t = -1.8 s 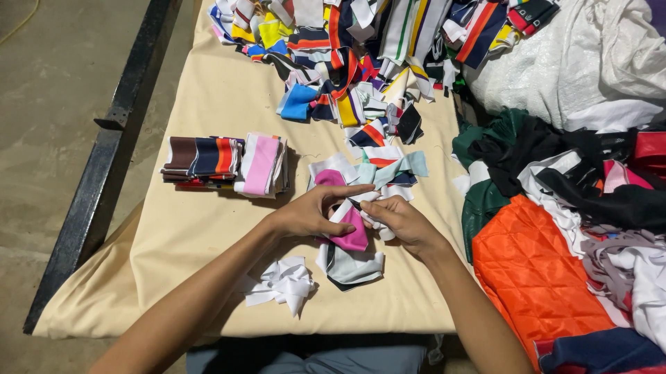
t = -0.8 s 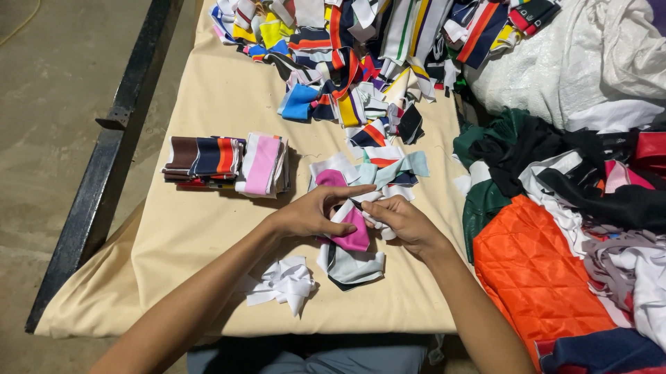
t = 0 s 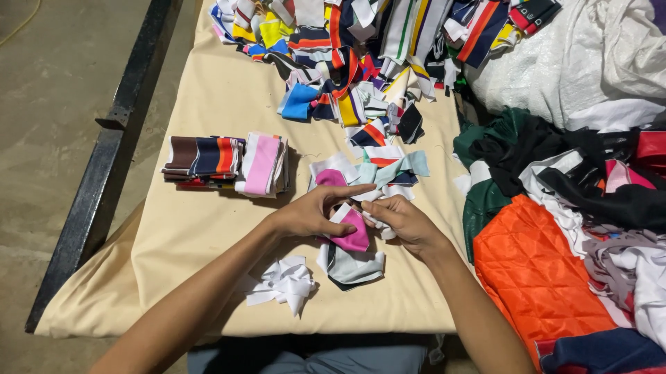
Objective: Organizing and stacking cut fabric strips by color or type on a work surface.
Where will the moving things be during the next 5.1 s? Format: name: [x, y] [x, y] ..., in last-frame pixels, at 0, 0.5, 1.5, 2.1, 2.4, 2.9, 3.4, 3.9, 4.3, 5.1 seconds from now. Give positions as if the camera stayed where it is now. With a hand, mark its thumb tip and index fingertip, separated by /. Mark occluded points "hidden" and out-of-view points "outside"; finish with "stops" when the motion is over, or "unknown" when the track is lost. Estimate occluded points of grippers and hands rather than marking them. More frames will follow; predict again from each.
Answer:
pink and white fabric strip: [350, 223] [352, 206] [353, 202] [355, 205] [356, 208] [352, 208] [349, 202] [345, 210] [341, 215] [350, 211]
thread snips with white-wrapped handle: [368, 213] [387, 177] [398, 183] [389, 189] [392, 189] [388, 192] [384, 199] [375, 213] [369, 216] [385, 197]
left hand: [354, 229]/[377, 182] [352, 209]/[360, 154] [354, 202]/[344, 146] [356, 208]/[358, 157] [356, 193]/[359, 189] [346, 193]/[355, 191] [354, 206]/[359, 185] [341, 221]/[356, 194] [342, 232]/[362, 196] [362, 230]/[360, 154]
right hand: [361, 206]/[368, 230] [385, 181]/[378, 172] [374, 184]/[374, 191] [365, 198]/[364, 201] [364, 197]/[363, 196] [364, 197]/[363, 197] [360, 203]/[357, 202] [372, 214]/[361, 217] [368, 218]/[355, 226] [358, 202]/[360, 199]

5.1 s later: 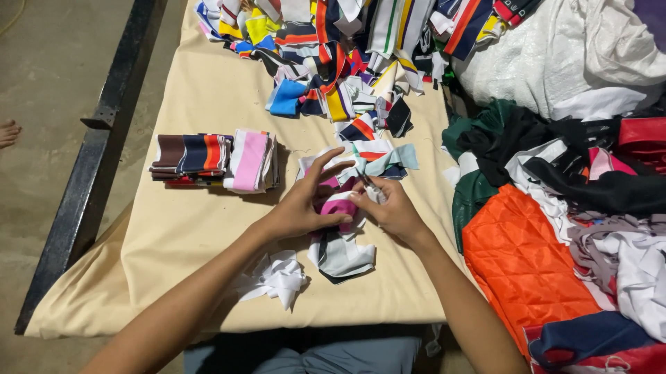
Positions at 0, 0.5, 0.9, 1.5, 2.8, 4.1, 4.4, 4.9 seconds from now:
pink and white fabric strip: [338, 204] [358, 184] [393, 177] [373, 153] [339, 176] [341, 170] [334, 164] [328, 155]
thread snips with white-wrapped handle: [373, 189] [402, 172] [438, 163] [402, 168] [362, 174] [380, 168] [378, 166] [370, 187]
pale grey and black fabric strip: [343, 257] [341, 253] [338, 253] [310, 206] [330, 220] stops
left hand: [350, 223]/[345, 146] [329, 182]/[336, 170] [338, 198]/[335, 176] [350, 119]/[351, 87] [335, 160]/[346, 154] [346, 192]/[358, 183] [350, 183]/[353, 169] [339, 170]/[348, 158]
right hand: [346, 195]/[348, 192] [384, 169]/[384, 172] [422, 157]/[423, 159] [383, 165]/[389, 167] [340, 173]/[346, 178] [357, 164]/[360, 162] [361, 162]/[361, 160] [358, 183]/[351, 185]

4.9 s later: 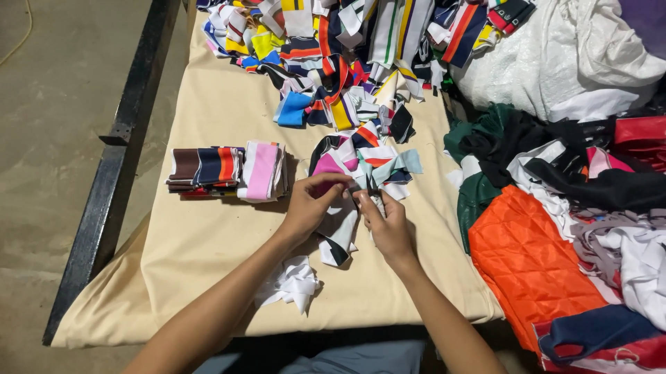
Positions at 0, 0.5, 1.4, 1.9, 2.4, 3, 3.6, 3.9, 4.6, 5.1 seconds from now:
thread snips with white-wrapped handle: [375, 198] [362, 202] stops
left hand: [344, 183]/[351, 171] [348, 181]/[349, 165] [353, 188]/[355, 167] [354, 187]/[354, 167] stops
right hand: [362, 195]/[355, 197] [367, 195]/[349, 204] [365, 195]/[358, 220] [364, 193]/[358, 218] [363, 191]/[357, 216] [364, 192]/[358, 218] [364, 196]/[352, 206] stops

